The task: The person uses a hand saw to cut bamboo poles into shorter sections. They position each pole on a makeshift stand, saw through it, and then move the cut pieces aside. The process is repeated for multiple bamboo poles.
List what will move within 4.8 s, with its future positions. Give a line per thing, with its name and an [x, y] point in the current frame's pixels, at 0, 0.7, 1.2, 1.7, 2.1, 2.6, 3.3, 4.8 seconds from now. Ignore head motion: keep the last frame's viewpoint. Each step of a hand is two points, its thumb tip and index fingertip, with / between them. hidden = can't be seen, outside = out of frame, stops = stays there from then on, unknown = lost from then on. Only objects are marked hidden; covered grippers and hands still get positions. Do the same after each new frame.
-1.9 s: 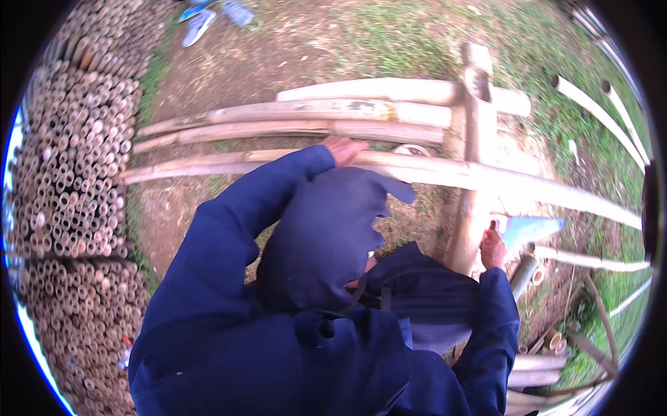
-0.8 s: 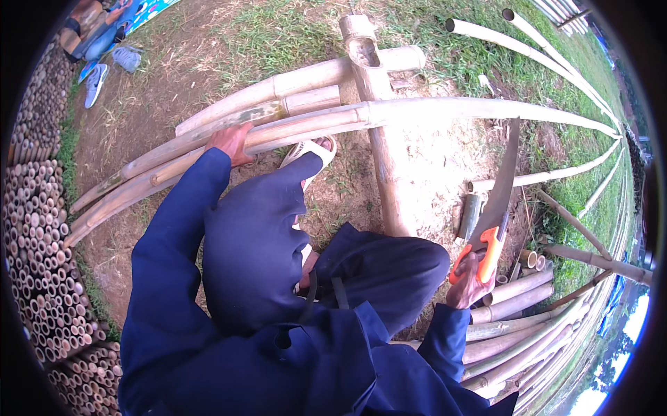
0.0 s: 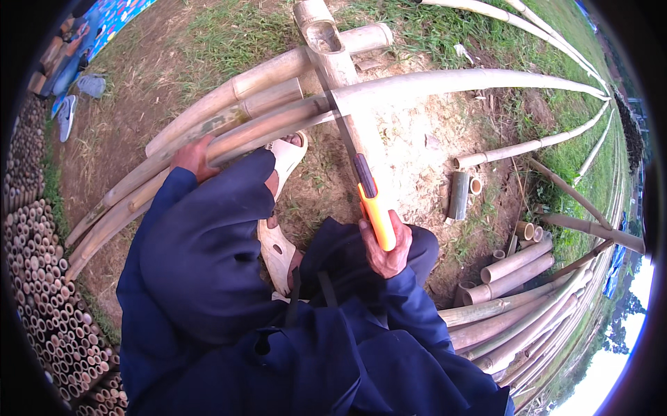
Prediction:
hand saw with orange handle: [354, 146] [330, 91] [336, 102] [329, 90] [331, 94] [333, 94] [362, 183] [334, 100]
thin bamboo measuring stick: [154, 185] [158, 185] [159, 180] [147, 192] [131, 185] [162, 112] stops
left hand: [215, 171]/[212, 136] [218, 168]/[214, 133] [216, 169]/[213, 134] [220, 170]/[215, 135] [215, 133]/[199, 106] [248, 157]/[237, 126] [245, 158]/[231, 127] [248, 153]/[237, 125]
right hand: [364, 220]/[369, 211] [351, 175]/[356, 176] [358, 190]/[361, 188] [350, 161]/[355, 160] [350, 160]/[354, 161] [351, 173]/[354, 170] [371, 256]/[375, 236] [349, 175]/[353, 174]

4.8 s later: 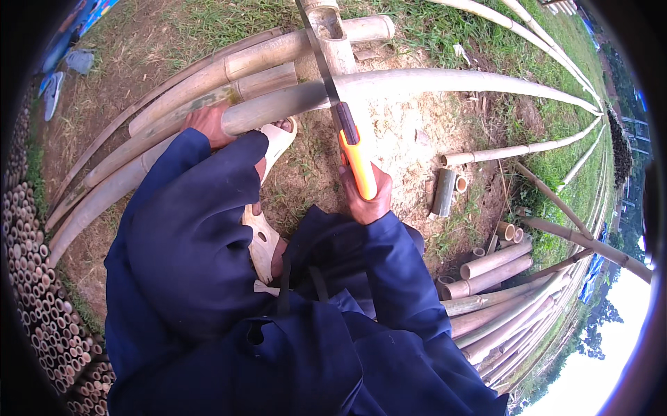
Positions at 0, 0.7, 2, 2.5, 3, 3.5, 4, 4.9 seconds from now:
hand saw with orange handle: [332, 92] [364, 204] [351, 140] [356, 147] [349, 166] [357, 177] [364, 204] [365, 201]
long thick pale bamboo pole: [414, 81] [406, 83] [413, 86] [417, 90] [400, 78] [405, 81] [403, 80] [408, 84]
right hand: [342, 169]/[345, 168] [366, 266]/[370, 249] [360, 217]/[363, 208] [361, 223]/[365, 217] [363, 241]/[365, 230] [370, 249]/[371, 234] [372, 270]/[375, 248] [372, 266]/[373, 254]

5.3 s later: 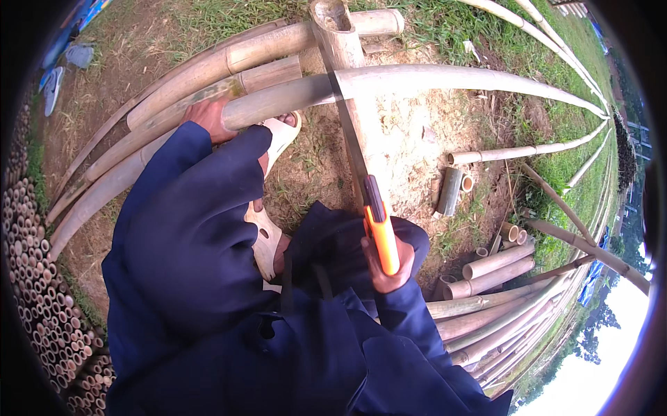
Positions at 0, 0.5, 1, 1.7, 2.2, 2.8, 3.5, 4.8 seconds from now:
hand saw with orange handle: [357, 161] [370, 191] [370, 196] [342, 92] [349, 116] [370, 206] [353, 119] [354, 136]
long thick pale bamboo pole: [419, 77] [419, 77] [414, 74] [421, 76] [420, 74] [407, 68] [421, 72] [417, 77]
left hand: [229, 132]/[220, 99] [225, 131]/[223, 105] [232, 134]/[228, 103] [233, 124]/[232, 99] [237, 128]/[236, 101] [234, 131]/[227, 102] [232, 126]/[230, 102] [236, 133]/[232, 107]
right hand: [364, 238]/[366, 230] [371, 259]/[375, 239] [374, 264]/[380, 243] [354, 178]/[359, 183] [361, 201]/[366, 200] [378, 272]/[383, 253] [364, 201]/[367, 202] [365, 240]/[366, 233]

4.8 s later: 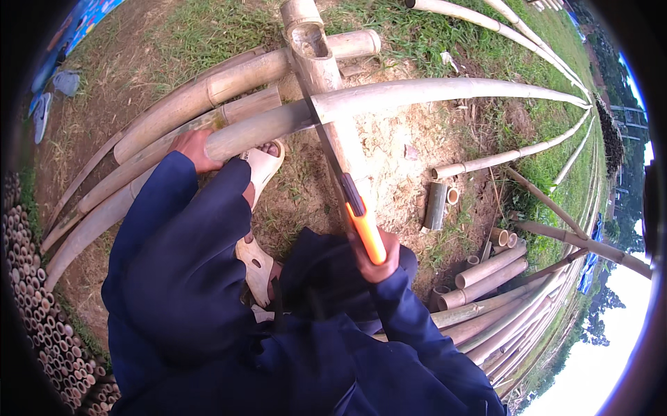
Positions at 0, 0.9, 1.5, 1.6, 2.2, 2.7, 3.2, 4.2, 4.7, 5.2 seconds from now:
hand saw with orange handle: [335, 161] [352, 232] [356, 215] [328, 146] [316, 126] [333, 156] [344, 195] [357, 216] [363, 232] [359, 225]
left hand: [220, 166]/[214, 139] [210, 140]/[194, 140] [217, 133]/[197, 132] [221, 128]/[202, 127] [216, 129]/[198, 128] [210, 129]/[193, 127] [216, 131]/[198, 129] [217, 130]/[199, 130] [214, 129]/[196, 131] [214, 130]/[194, 133]
right hand: [354, 263]/[355, 255] [361, 291]/[363, 271] [369, 282]/[370, 269] [351, 232]/[353, 230] [340, 218]/[347, 220] [348, 244]/[351, 239] [363, 271]/[365, 259] [364, 277]/[368, 257] [374, 296]/[377, 275] [370, 283]/[371, 264]

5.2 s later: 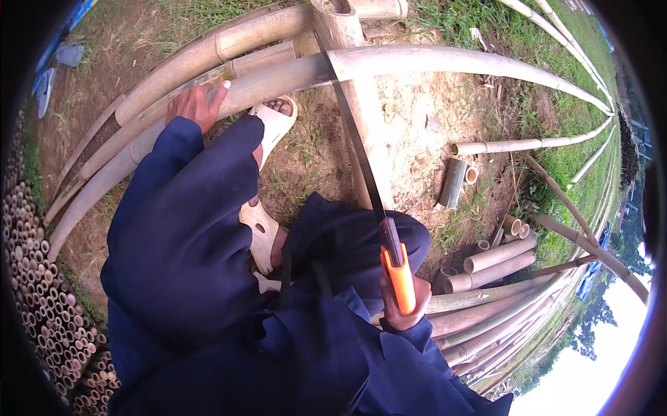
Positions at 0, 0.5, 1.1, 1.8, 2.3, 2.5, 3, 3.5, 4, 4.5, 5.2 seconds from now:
hand saw with orange handle: [374, 194] [369, 169] [348, 105] [362, 169] [377, 186] [342, 86] [342, 79] [339, 74] [340, 71] [339, 76] [373, 185]
right hand: [379, 259]/[383, 238] [377, 237]/[378, 218] [365, 200]/[368, 199] [371, 246]/[375, 230] [378, 260]/[384, 239] [361, 181]/[365, 179] [356, 171]/[362, 173] [349, 173]/[355, 168] [351, 165]/[356, 165] [347, 161]/[354, 166] [379, 249]/[382, 227]

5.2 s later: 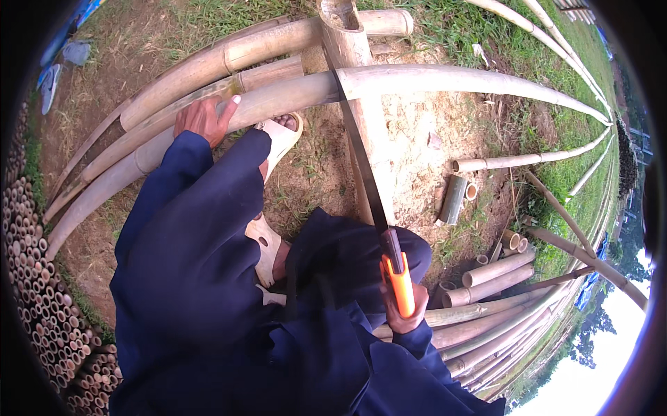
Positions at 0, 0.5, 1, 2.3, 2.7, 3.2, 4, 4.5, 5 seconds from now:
hand saw with orange handle: [376, 206] [377, 215] [377, 212] [356, 142] [344, 89] [340, 73] [367, 199] [369, 202] [372, 207]
right hand: [381, 268]/[384, 247] [379, 279]/[384, 259] [378, 274]/[382, 254] [365, 225]/[368, 218] [351, 173]/[357, 180] [346, 141]/[353, 147] [367, 262]/[372, 245] [374, 262]/[378, 244] [376, 269]/[380, 250]

